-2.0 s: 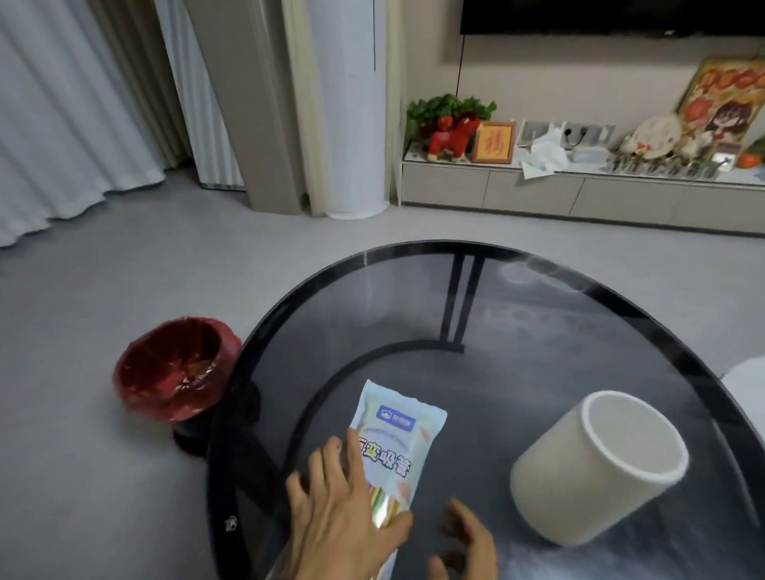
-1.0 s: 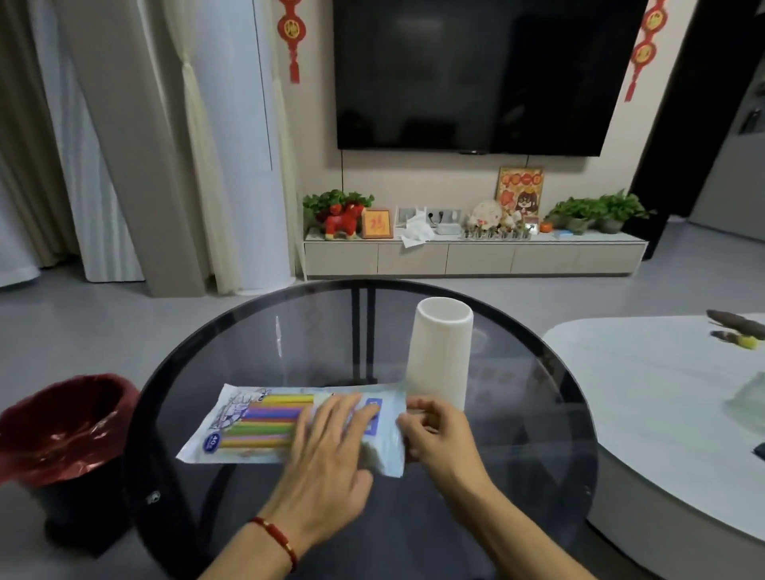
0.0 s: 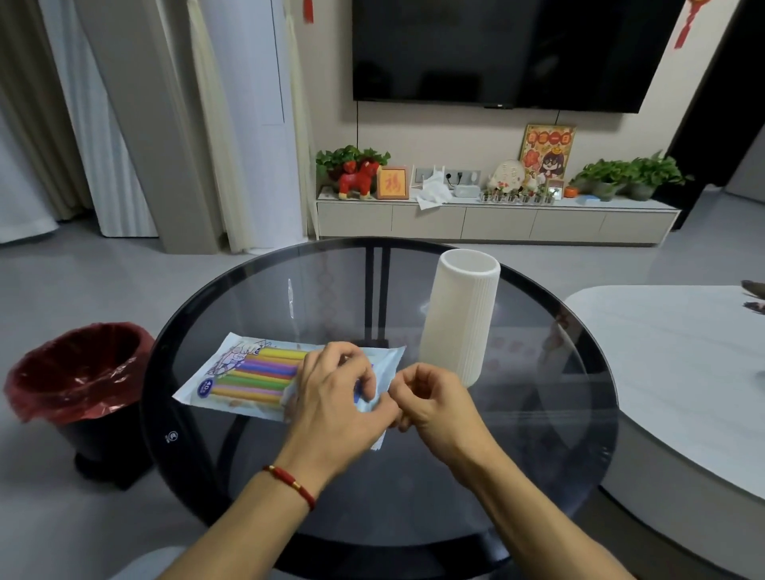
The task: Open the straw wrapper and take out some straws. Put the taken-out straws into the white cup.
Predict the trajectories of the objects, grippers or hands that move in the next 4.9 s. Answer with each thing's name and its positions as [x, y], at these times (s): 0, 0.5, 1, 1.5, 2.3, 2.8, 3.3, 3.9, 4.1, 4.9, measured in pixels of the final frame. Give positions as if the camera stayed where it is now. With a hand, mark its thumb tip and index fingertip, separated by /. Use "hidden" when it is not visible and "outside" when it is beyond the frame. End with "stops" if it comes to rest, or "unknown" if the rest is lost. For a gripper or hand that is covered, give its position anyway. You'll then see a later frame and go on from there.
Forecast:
plastic straw package: [290, 383] [304, 375] [290, 376] [278, 374] [250, 393] [233, 403] [249, 409] [236, 413] [235, 414] [242, 415]
bunch of pink, yellow and purple straws: hidden hidden hidden hidden [387, 380] [412, 378] [460, 381] [483, 326] [495, 335] [574, 213]
left hand: [390, 400]/[367, 398] [378, 388]/[372, 395] [376, 389]/[363, 394] [351, 406]/[353, 346] [328, 412]/[340, 365] [368, 407]/[366, 379] [383, 399]/[377, 401] [376, 422]/[372, 406] [376, 421]/[373, 406] [377, 408]/[378, 390]
right hand: [398, 387]/[391, 400] [395, 401]/[410, 409] [383, 382]/[388, 382] [383, 392]/[384, 385] [409, 368]/[408, 371] [456, 354]/[457, 359] [399, 371]/[402, 368] [458, 330]/[459, 349] [466, 353]/[469, 374] [516, 226]/[493, 244]

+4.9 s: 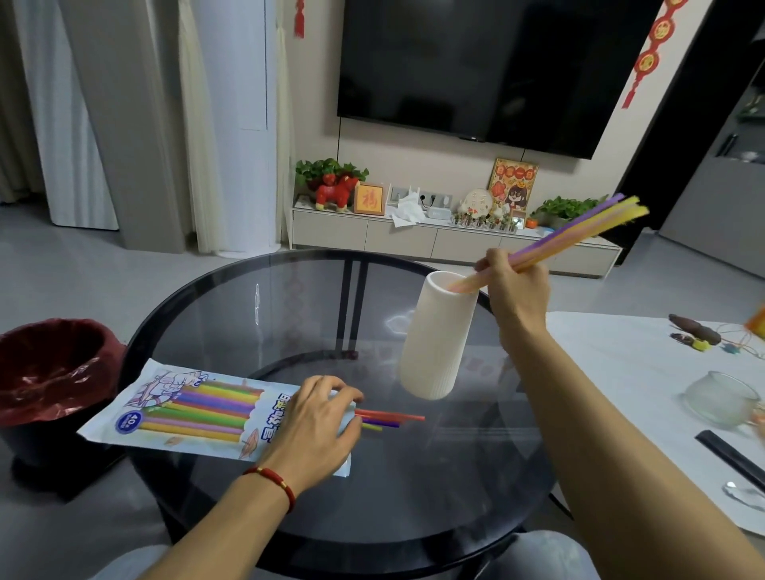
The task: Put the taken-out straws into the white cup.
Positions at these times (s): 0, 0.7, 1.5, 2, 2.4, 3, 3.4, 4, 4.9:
plastic straw package: [227, 416] [231, 413] [224, 425] [206, 425] [207, 423] [210, 434] stops
bunch of pink, yellow and purple straws: [544, 248] [466, 284] stops
bunch of green, red, yellow and purple straws: hidden hidden [370, 423] [376, 414] [405, 415] [421, 392] [461, 383] [474, 312] [467, 358]
left hand: [360, 413]/[361, 396] [350, 488]/[349, 379] [363, 463]/[341, 391] [342, 469]/[339, 383] [349, 417]/[350, 411] [361, 412]/[360, 399] [364, 423]/[358, 412] [372, 433]/[362, 428] [367, 436]/[366, 428]
right hand: [494, 254]/[474, 268] [515, 319]/[512, 312] [345, 418]/[355, 400] [406, 418]/[404, 420] [442, 387]/[425, 412] [384, 390]/[378, 398] [398, 380]/[398, 406] [444, 344]/[451, 363] [431, 404]/[438, 427]

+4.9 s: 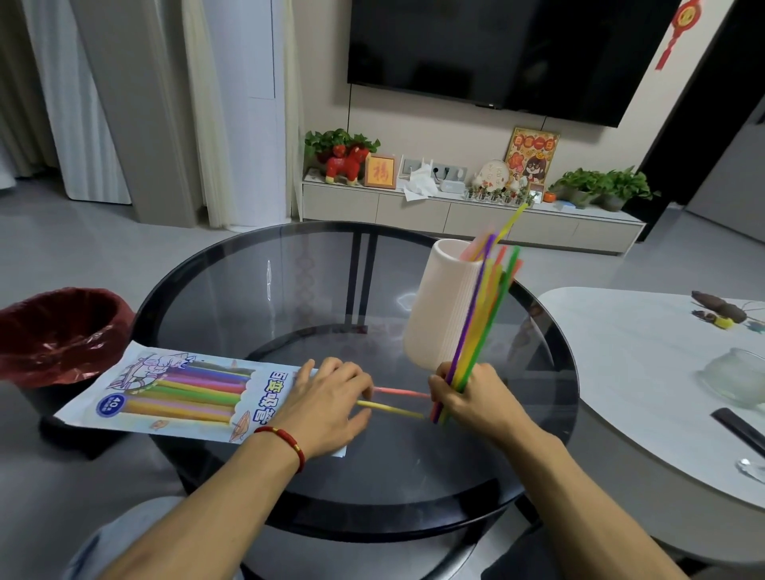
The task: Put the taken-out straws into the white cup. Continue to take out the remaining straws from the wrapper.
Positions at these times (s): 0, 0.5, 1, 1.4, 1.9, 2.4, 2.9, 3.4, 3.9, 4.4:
plastic straw package: [213, 398] [213, 400] [211, 399] [210, 398] [209, 396] [211, 396] [211, 396] [224, 400] [245, 329] [252, 382]
bunch of green, red, yellow and purple straws: [475, 329] [639, 239] [549, 157] [541, 153] [528, 154] [469, 230] [471, 239] hidden hidden hidden
left hand: [371, 405]/[371, 398] [378, 398]/[377, 383] [375, 396]/[376, 381] [376, 394]/[379, 378] [375, 392]/[380, 375] [374, 391]/[379, 377] [354, 461]/[354, 355] [341, 440]/[355, 356] [316, 410]/[378, 335] [313, 422]/[366, 338]
right hand: [437, 376]/[443, 398] [523, 239]/[518, 257] [483, 204]/[484, 231] [480, 205]/[484, 231] [476, 207]/[478, 220] [460, 201]/[468, 226] [556, 159]/[529, 172] [395, 385]/[391, 383] [374, 372]/[353, 396] [387, 377]/[387, 382]

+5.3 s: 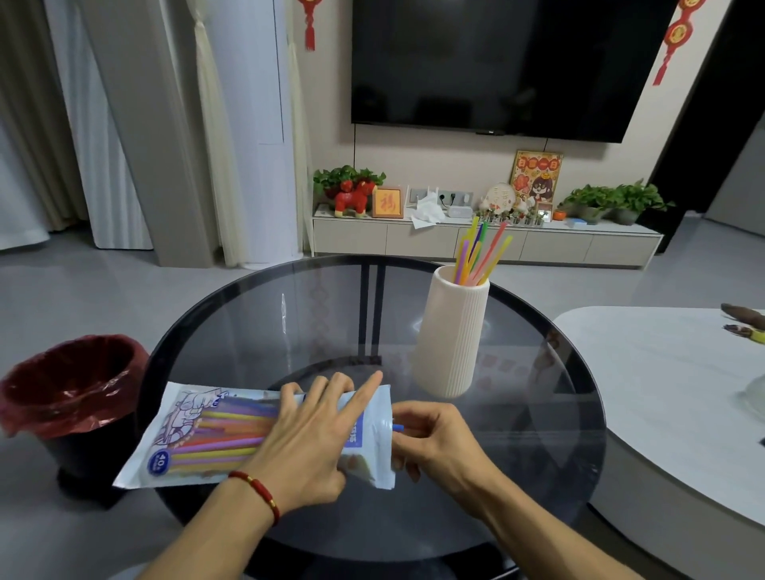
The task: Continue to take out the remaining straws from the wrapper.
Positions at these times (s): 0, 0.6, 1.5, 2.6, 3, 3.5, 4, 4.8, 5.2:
plastic straw package: [257, 435] [258, 438] [222, 447] [209, 457] [209, 457] [209, 457] [218, 457] [226, 454] [228, 450]
bunch of blue, orange, green and purple straws: [399, 429] [409, 432] [435, 412] [467, 333] [472, 347] [476, 362] [611, 279] [470, 264] [471, 265]
left hand: [337, 473]/[373, 371] [347, 465]/[367, 359] [379, 427]/[374, 422] [385, 455]/[385, 430] [387, 454]/[385, 430] [388, 454]/[386, 430] [393, 452]/[394, 430] [394, 449]/[391, 413] [346, 505]/[358, 398]
right hand: [380, 430]/[369, 418] [383, 434]/[369, 421] [532, 364]/[475, 398] [443, 360]/[457, 374] [445, 359]/[460, 371] [439, 385]/[448, 388] [530, 269]/[523, 281] [465, 225]/[482, 219] [442, 327]/[440, 339]

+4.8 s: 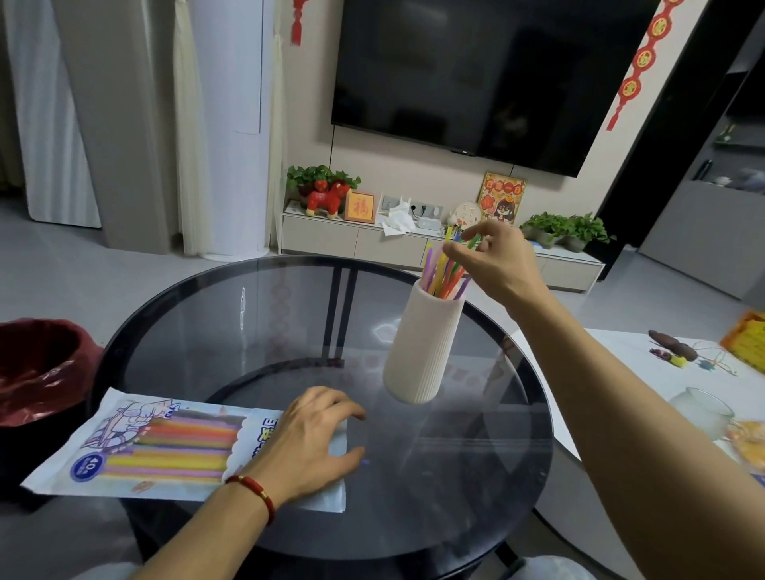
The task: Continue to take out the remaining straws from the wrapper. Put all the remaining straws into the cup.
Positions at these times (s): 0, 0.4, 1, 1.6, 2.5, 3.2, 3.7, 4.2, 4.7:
plastic straw package: [197, 451] [197, 447] [193, 378] [211, 419] [205, 425] stops
bunch of purple, blue and yellow straws: hidden hidden hidden [365, 417] [416, 396] [450, 361] [494, 352] [550, 235] [461, 272]
left hand: [367, 450]/[364, 414] [316, 504]/[332, 399] [268, 460]/[342, 378] [280, 453]/[346, 385] [345, 424]/[345, 419] [349, 434]/[347, 437] [350, 424]/[357, 420] [360, 421]/[361, 397] [361, 420]/[360, 397]
right hand: [448, 241]/[462, 237] [423, 336]/[419, 346] [339, 423]/[322, 441] [381, 402]/[376, 400] [473, 364]/[441, 364] [426, 362]/[430, 374] [454, 360]/[444, 380] [497, 242]/[478, 264] [446, 232]/[460, 238]

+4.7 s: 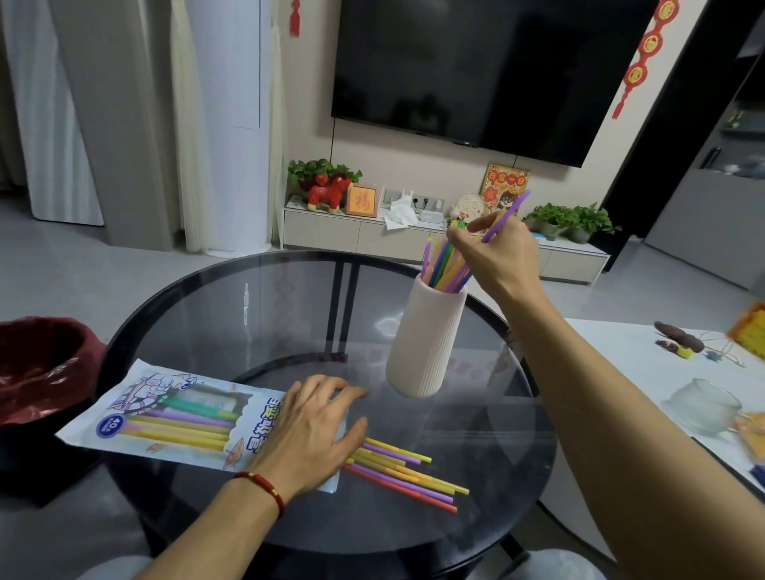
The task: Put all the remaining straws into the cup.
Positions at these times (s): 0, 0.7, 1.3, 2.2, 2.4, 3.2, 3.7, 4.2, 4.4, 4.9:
bunch of yellow, red and purple straws: [394, 470] [394, 470] [357, 446] [404, 405] [421, 394] [480, 321] [451, 344] [434, 361] [423, 361] [430, 367]
left hand: [364, 415]/[363, 392] [357, 452]/[348, 386] [341, 470]/[345, 396] [355, 415]/[338, 419] [366, 412]/[350, 419] [371, 441]/[368, 407] [370, 441]/[372, 411] [381, 449]/[374, 412] [412, 452]/[400, 399] [424, 445]/[402, 447]
right hand: [448, 224]/[463, 231] [445, 243]/[442, 218] [364, 467]/[380, 439] [433, 420]/[446, 428] [382, 425]/[395, 456] [448, 332]/[459, 364] [428, 343]/[434, 368] [412, 363]/[433, 396] [402, 382]/[404, 403] [397, 385]/[409, 401]

